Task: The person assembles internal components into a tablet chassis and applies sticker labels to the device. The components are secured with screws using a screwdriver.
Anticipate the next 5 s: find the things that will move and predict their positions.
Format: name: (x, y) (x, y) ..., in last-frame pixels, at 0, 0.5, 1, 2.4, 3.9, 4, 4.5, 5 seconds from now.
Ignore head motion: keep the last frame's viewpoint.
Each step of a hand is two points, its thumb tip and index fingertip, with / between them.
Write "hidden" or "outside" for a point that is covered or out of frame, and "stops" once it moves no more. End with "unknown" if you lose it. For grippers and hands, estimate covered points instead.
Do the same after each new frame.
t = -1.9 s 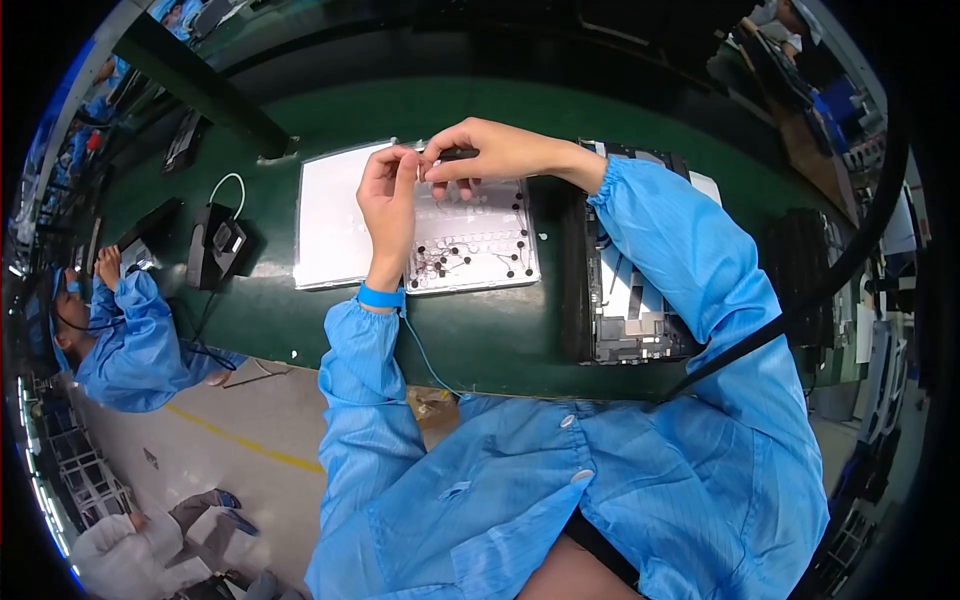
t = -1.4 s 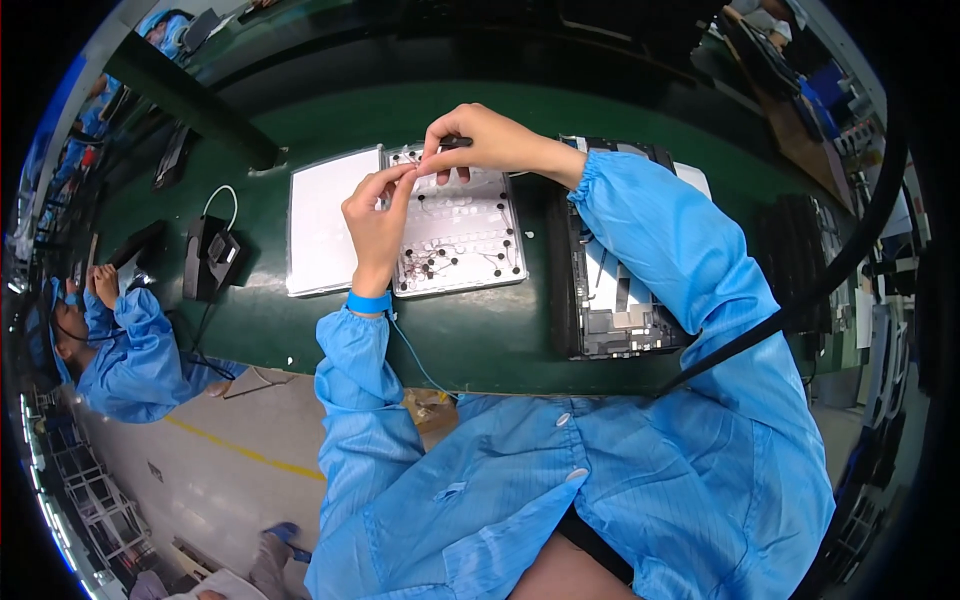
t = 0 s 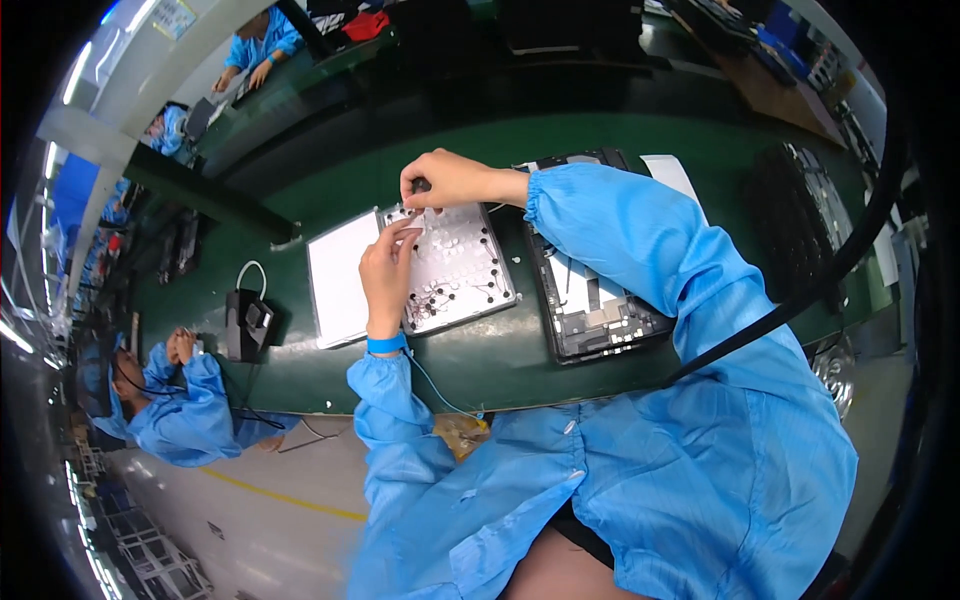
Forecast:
black tweezers: (420, 186) (527, 97) (641, 130) (671, 171) (751, 231) (738, 256) (724, 256) (647, 152)
small wired component: (415, 214) (480, 124) (601, 155) hidden hidden hidden hidden hidden
left hand: (414, 235)/(411, 223) (488, 145)/(481, 113) (591, 157)/(589, 154) (567, 178)/(554, 149) (693, 322)/(705, 308) (687, 321)/(699, 303) unknown
right hand: (407, 203)/(414, 202) (493, 130)/(485, 125) (612, 143)/(619, 127) (642, 187)/(656, 162) (735, 231)/(723, 230) (730, 254)/(720, 254) (717, 256)/(713, 255) (635, 151)/(620, 154)

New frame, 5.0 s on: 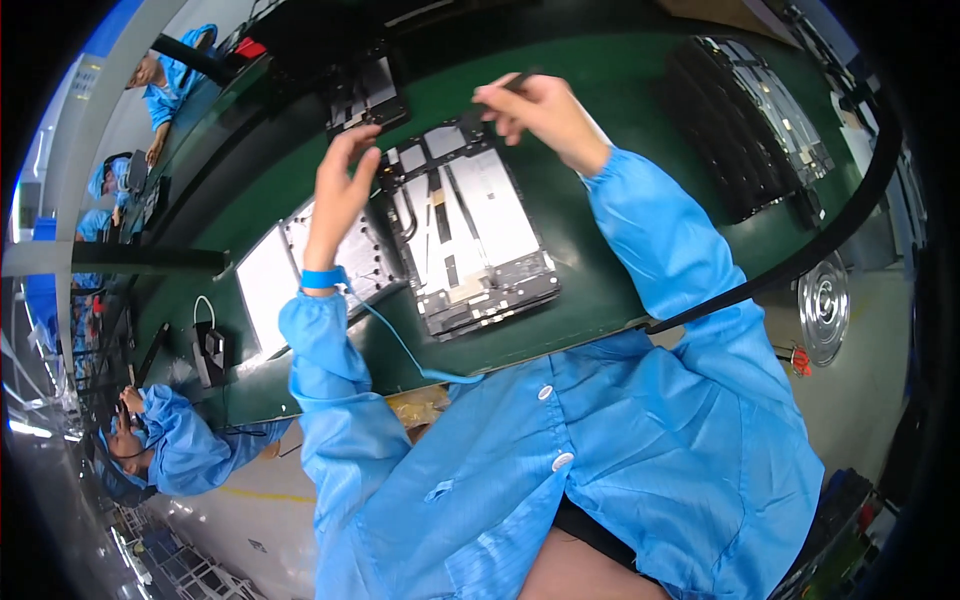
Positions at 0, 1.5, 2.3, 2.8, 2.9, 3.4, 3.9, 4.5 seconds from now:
black tweezers: (506, 88) (641, 182) (649, 119) (509, 80) (487, 81) (488, 88) (497, 77) (317, 195)
left hand: (376, 151)/(378, 131) (608, 256)/(616, 234) (561, 220)/(578, 202) (426, 154)/(427, 135) (438, 152)/(435, 132) (455, 155)/(462, 137) (338, 209)/(337, 189) (311, 249)/(308, 241)
right hand: (485, 93)/(479, 100) (638, 175)/(633, 180) (637, 112)/(629, 121) (496, 73)/(495, 89) (471, 76)/(477, 90) (472, 84)/(481, 94) (472, 84)/(462, 77) (311, 206)/(306, 209)

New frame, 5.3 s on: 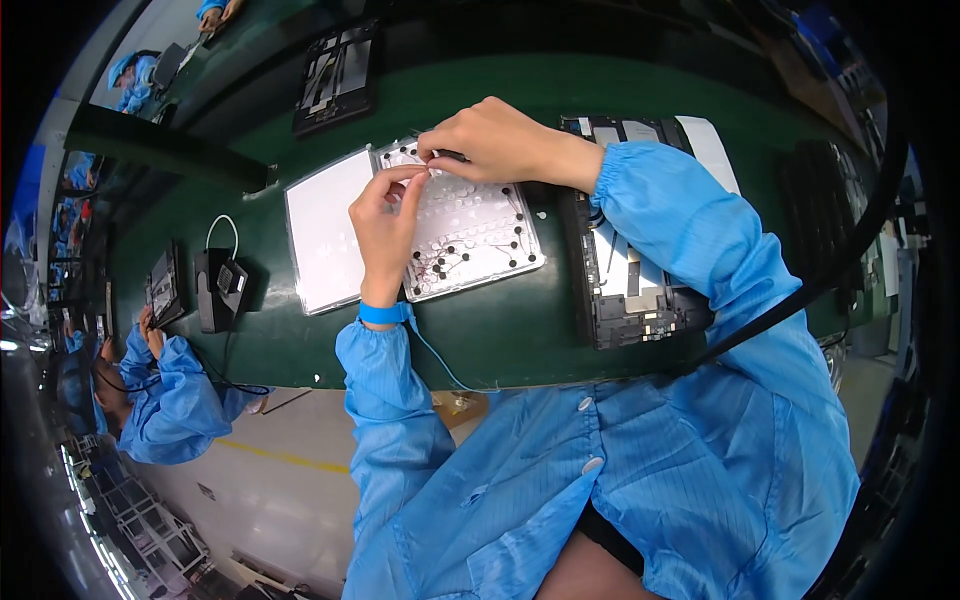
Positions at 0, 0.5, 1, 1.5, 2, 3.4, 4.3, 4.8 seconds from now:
black tweezers: (447, 154) (442, 157) (456, 126) (697, 83) (661, 122) (722, 172) (776, 160) (755, 247)
tablet chassis: (636, 243) (636, 243) (636, 243) (636, 243) (636, 243) (642, 197) (599, 63) (599, 63)
small wired component: (427, 167) (427, 171) (441, 142) (663, 87) (647, 138) hidden hidden hidden
left hand: (426, 177)/(418, 171) (428, 187)/(424, 179) (444, 157)/(430, 147) (658, 98)/(661, 79) (654, 146)/(647, 136) (573, 210)/(515, 153) (701, 294)/(719, 281) (710, 303)/(725, 286)
right hand: (436, 166)/(435, 156) (439, 172)/(436, 163) (451, 139)/(446, 127) (677, 95)/(661, 77) (643, 138)/(643, 105) (687, 190)/(714, 160) (766, 151)/(748, 142) (749, 245)/(744, 244)

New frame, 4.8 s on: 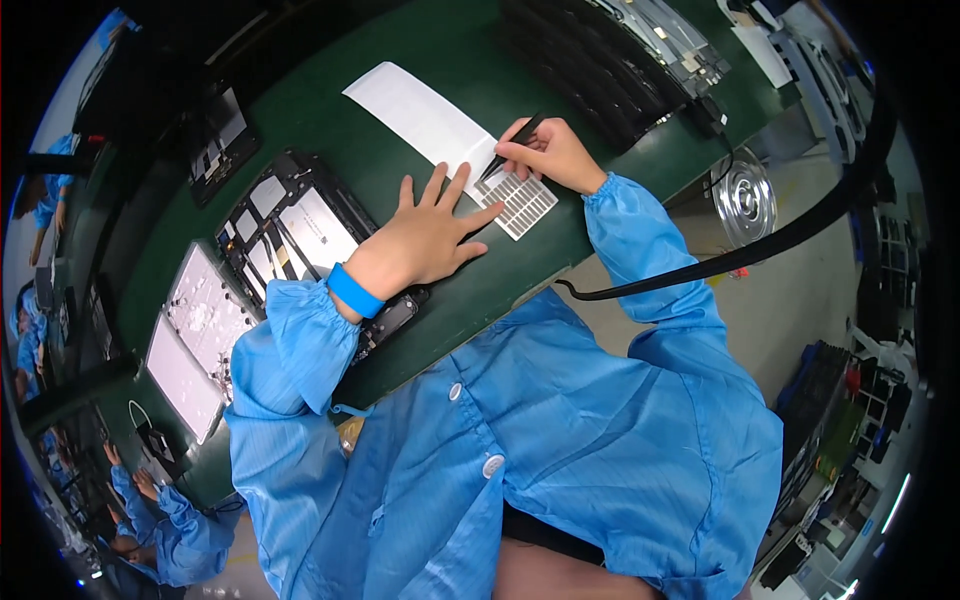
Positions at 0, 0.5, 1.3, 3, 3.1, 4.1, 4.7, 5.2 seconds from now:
black tweezers: (513, 145) (512, 141) (255, 157) (493, 101) (473, 91) (302, 122) (250, 110) (187, 300)
left hand: (483, 244)/(501, 209) (481, 238)/(504, 203) (255, 252)/(231, 233) (440, 215)/(449, 187) (438, 210)/(444, 184) (288, 216)/(288, 188) (191, 294)/(181, 280) (170, 325)/(169, 319)
right hand: (501, 149)/(500, 152) (500, 142)/(502, 146) (234, 173)/(256, 173) (472, 103)/(469, 113) (455, 89)/(452, 101) (282, 134)/(301, 141) (220, 136)/(217, 139) (201, 286)/(192, 302)

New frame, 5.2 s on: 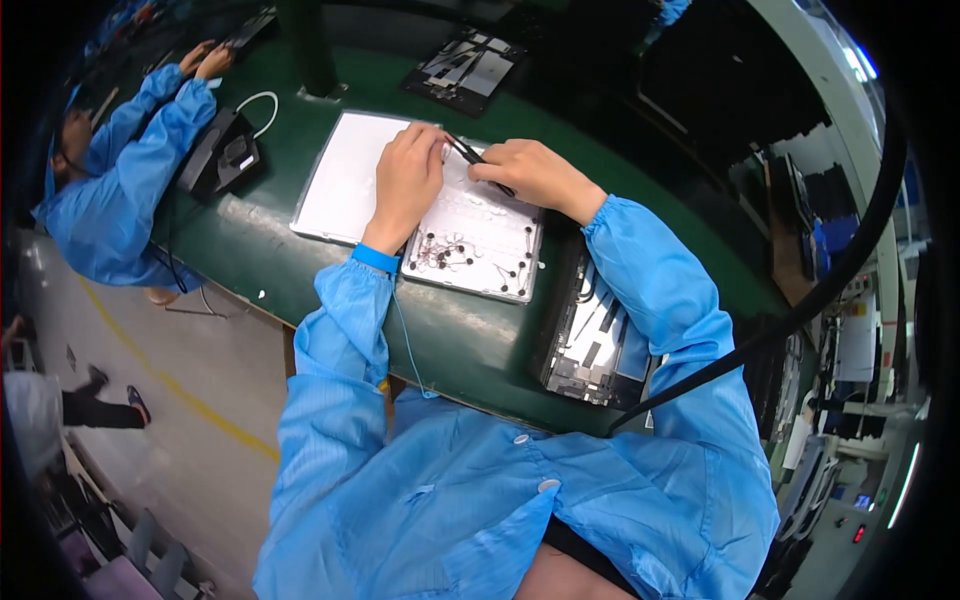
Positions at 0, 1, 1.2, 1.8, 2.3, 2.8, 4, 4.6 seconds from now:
black tweezers: (478, 162) (523, 139) (526, 142) (531, 154) (523, 147) (527, 145) (684, 260) (663, 259)
small wired component: (447, 141) (481, 158) (481, 163) (489, 165) (488, 164) (493, 171) (651, 258) (639, 261)
left hand: (441, 144)/(447, 141) (477, 166)/(470, 151) (484, 175)/(474, 161) (483, 171)/(477, 166) (488, 175)/(481, 168) (490, 190)/(482, 181) (646, 260)/(650, 252) (635, 268)/(634, 260)
right hand: (500, 177)/(483, 172) (494, 150)/(509, 138) (493, 151)/(509, 138) (497, 162)/(516, 146) (496, 157)/(513, 144) (499, 152)/(516, 139) (659, 260)/(675, 256) (644, 261)/(655, 244)

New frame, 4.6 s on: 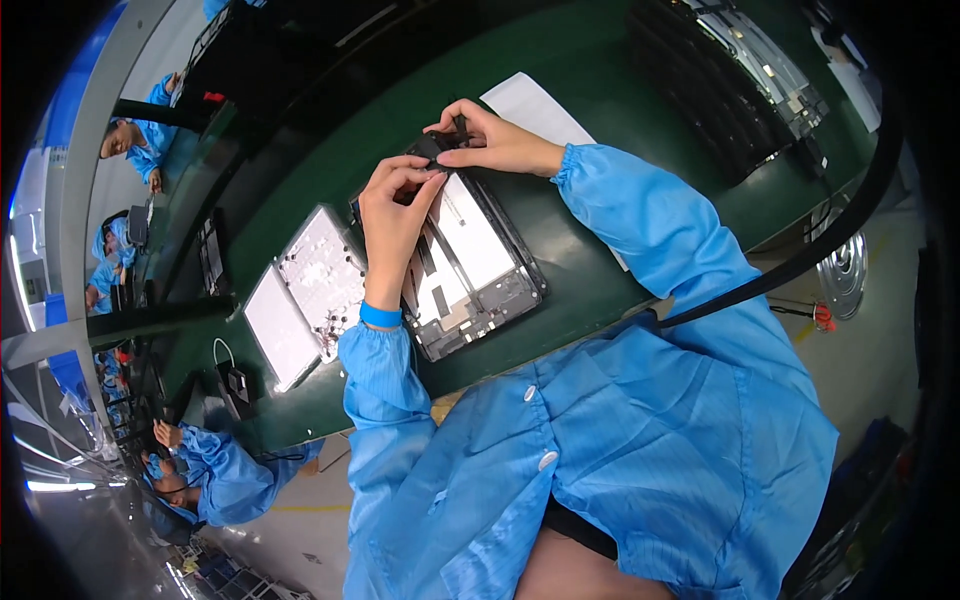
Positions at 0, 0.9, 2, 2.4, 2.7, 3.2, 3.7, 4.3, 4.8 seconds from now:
black tweezers: (461, 130) (439, 119) (418, 50) (414, 47) (615, 71) (623, 169) (604, 155) (599, 155) (602, 144)
tablet chassis: (458, 247) (458, 247) (354, 137) (333, 140) stops
white sticker sheet: (543, 123) (543, 123) (543, 123) (543, 123) (543, 123) (545, 145) (521, 133) (519, 136) (529, 142)
left hand: (438, 178)/(431, 174) (433, 174)/(426, 169) (432, 276)/(397, 243) (449, 291)/(436, 256) (553, 277)/(576, 258) (586, 231)/(589, 206) (551, 176)/(545, 151) (540, 169)/(529, 159) (553, 190)/(537, 160)
right hand: (442, 160)/(441, 132) (445, 164)/(432, 124) (394, 71)/(407, 46) (400, 54)/(397, 50) (599, 73)/(583, 79) (621, 210)/(605, 168) (578, 174)/(576, 146) (572, 166)/(576, 151) (578, 149)/(575, 128)

